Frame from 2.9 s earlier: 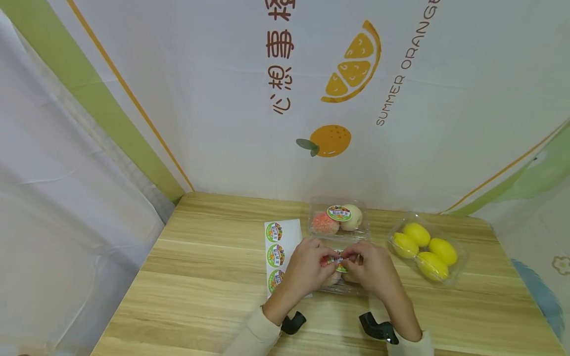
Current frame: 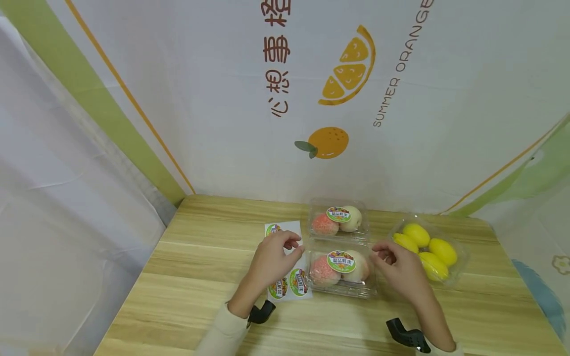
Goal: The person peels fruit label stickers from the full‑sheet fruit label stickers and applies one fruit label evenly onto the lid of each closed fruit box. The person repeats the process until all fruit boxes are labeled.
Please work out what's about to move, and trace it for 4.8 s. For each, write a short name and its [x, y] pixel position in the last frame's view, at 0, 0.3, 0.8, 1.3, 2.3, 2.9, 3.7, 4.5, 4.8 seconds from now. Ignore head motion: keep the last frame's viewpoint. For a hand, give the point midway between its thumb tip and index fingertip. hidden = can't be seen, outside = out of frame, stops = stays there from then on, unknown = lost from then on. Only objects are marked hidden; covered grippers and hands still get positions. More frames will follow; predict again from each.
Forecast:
clear plastic box of two peaches: [341, 271] [341, 271] [341, 271] [341, 271] [337, 272] [327, 270] [311, 267] [293, 258] [288, 255]
white sheet of fruit label stickers: [286, 261] [286, 261] [286, 260] [285, 264] [277, 299] [276, 299] [276, 299] [270, 291] [267, 288]
oval fruit label sticker: [341, 262] [341, 262] [341, 262] [341, 262] [336, 262] [328, 261] [311, 260] [293, 249] [288, 246]
left hand: [297, 246] [300, 265] [288, 266] [284, 281] [281, 308] [285, 289] [271, 280] [254, 262] [248, 257]
right hand: [368, 254] [374, 262] [374, 272] [373, 273] [368, 274] [358, 275] [341, 281] [320, 279] [312, 277]

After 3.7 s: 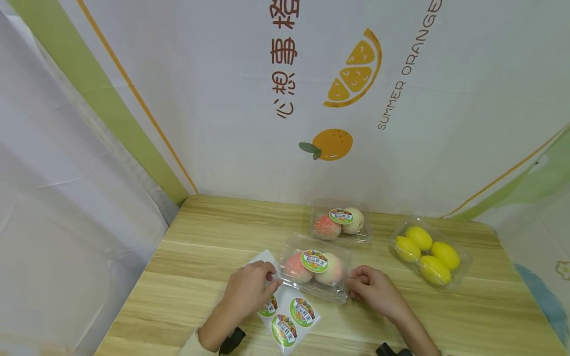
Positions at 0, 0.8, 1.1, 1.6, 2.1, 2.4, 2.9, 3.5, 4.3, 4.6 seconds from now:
clear plastic box of two peaches: [314, 268] [296, 259] [290, 255] [283, 251] [277, 248] [274, 245] [272, 239] [275, 229] [272, 224] [272, 222]
white sheet of fruit label stickers: [278, 300] [272, 291] [269, 288] stops
oval fruit label sticker: [313, 261] [296, 250] [290, 247] [283, 243] [276, 240] [273, 238] [271, 231] [274, 223] [271, 218] [272, 215]
left hand: [274, 281] [257, 262] [251, 257] [245, 255] [237, 252] [234, 251] [234, 251] [239, 251] [241, 249] [240, 245]
right hand: [343, 283] [322, 280] [314, 278] [306, 278] [298, 277] [295, 273] [296, 256] [298, 241] stops

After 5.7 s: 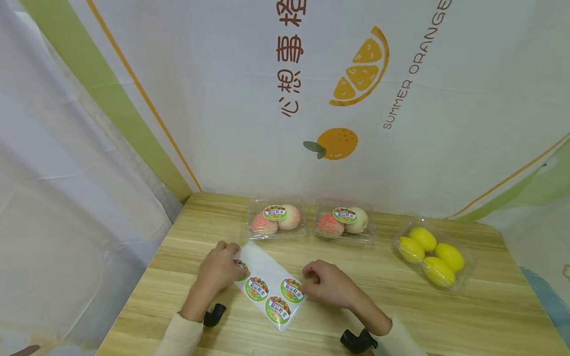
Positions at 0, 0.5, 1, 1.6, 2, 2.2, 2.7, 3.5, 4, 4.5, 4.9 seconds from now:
white sheet of fruit label stickers: [270, 285] [279, 291] [284, 291] [296, 294] [299, 297] [294, 296] stops
left hand: [238, 263] [246, 270] [253, 272] [263, 274] [279, 271] [296, 264] [345, 254] [389, 261] [399, 254] [396, 245] [397, 247]
right hand: [298, 283] [303, 293] [318, 293] [325, 293] [345, 286] [360, 278] [417, 269] [468, 273] stops

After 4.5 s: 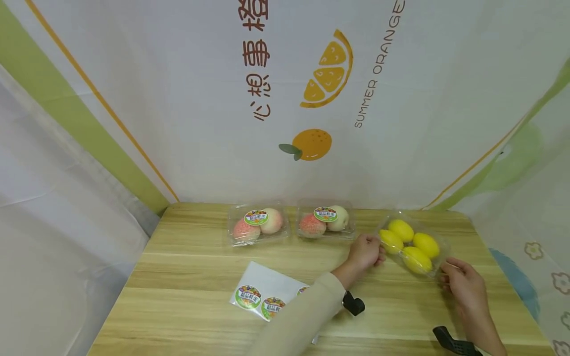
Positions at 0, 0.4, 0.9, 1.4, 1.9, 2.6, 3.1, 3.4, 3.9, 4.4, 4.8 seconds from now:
clear plastic box of four lemons: [410, 245] [410, 246] [409, 249] [406, 255] [402, 262] [396, 276] [384, 280] [374, 278] [357, 274] [341, 273] [331, 270]
white sheet of fruit label stickers: [276, 299] [276, 299] [276, 299] [276, 299] [276, 299] [276, 299] [276, 299] [276, 299] [276, 299] [265, 304] [259, 304]
left hand: [376, 240] [377, 242] [376, 249] [374, 260] [366, 265] [355, 285] [344, 295] [335, 295] [321, 293] [306, 293] [296, 290]
right hand: [444, 259] [443, 259] [442, 261] [441, 264] [438, 270] [432, 279] [419, 281] [409, 279] [390, 274] [373, 272] [363, 268]

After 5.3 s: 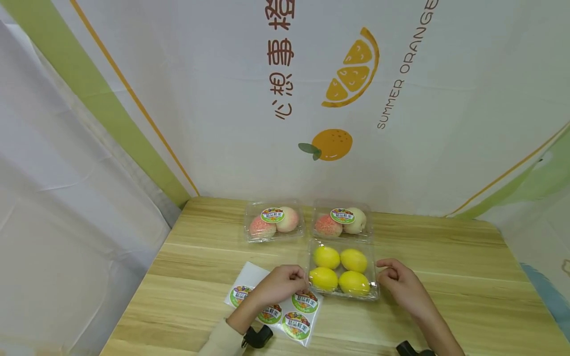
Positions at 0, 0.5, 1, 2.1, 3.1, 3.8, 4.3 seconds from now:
left hand: [304, 287] [299, 285] [265, 280] [241, 288] [239, 287] [243, 276] [252, 274]
right hand: [373, 270] [372, 270] [374, 269] [372, 271] [373, 271] [381, 263] [347, 261]

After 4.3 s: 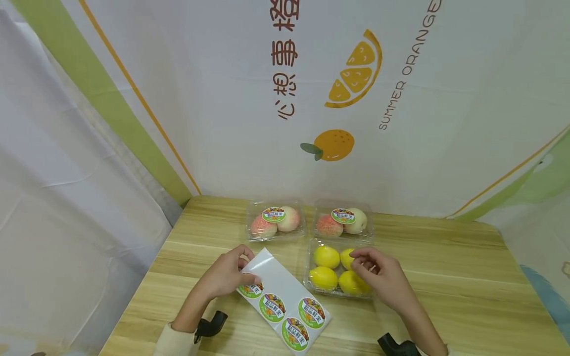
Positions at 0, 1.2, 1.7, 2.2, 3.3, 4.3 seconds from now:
white sheet of fruit label stickers: [282, 299] [286, 302] [301, 285] [309, 279] [332, 286] [330, 287]
left hand: [253, 273] [259, 277] [278, 267] [298, 259] [336, 261] [337, 263]
right hand: [348, 261] [315, 265] [326, 258] [345, 248] [333, 252] [336, 254]

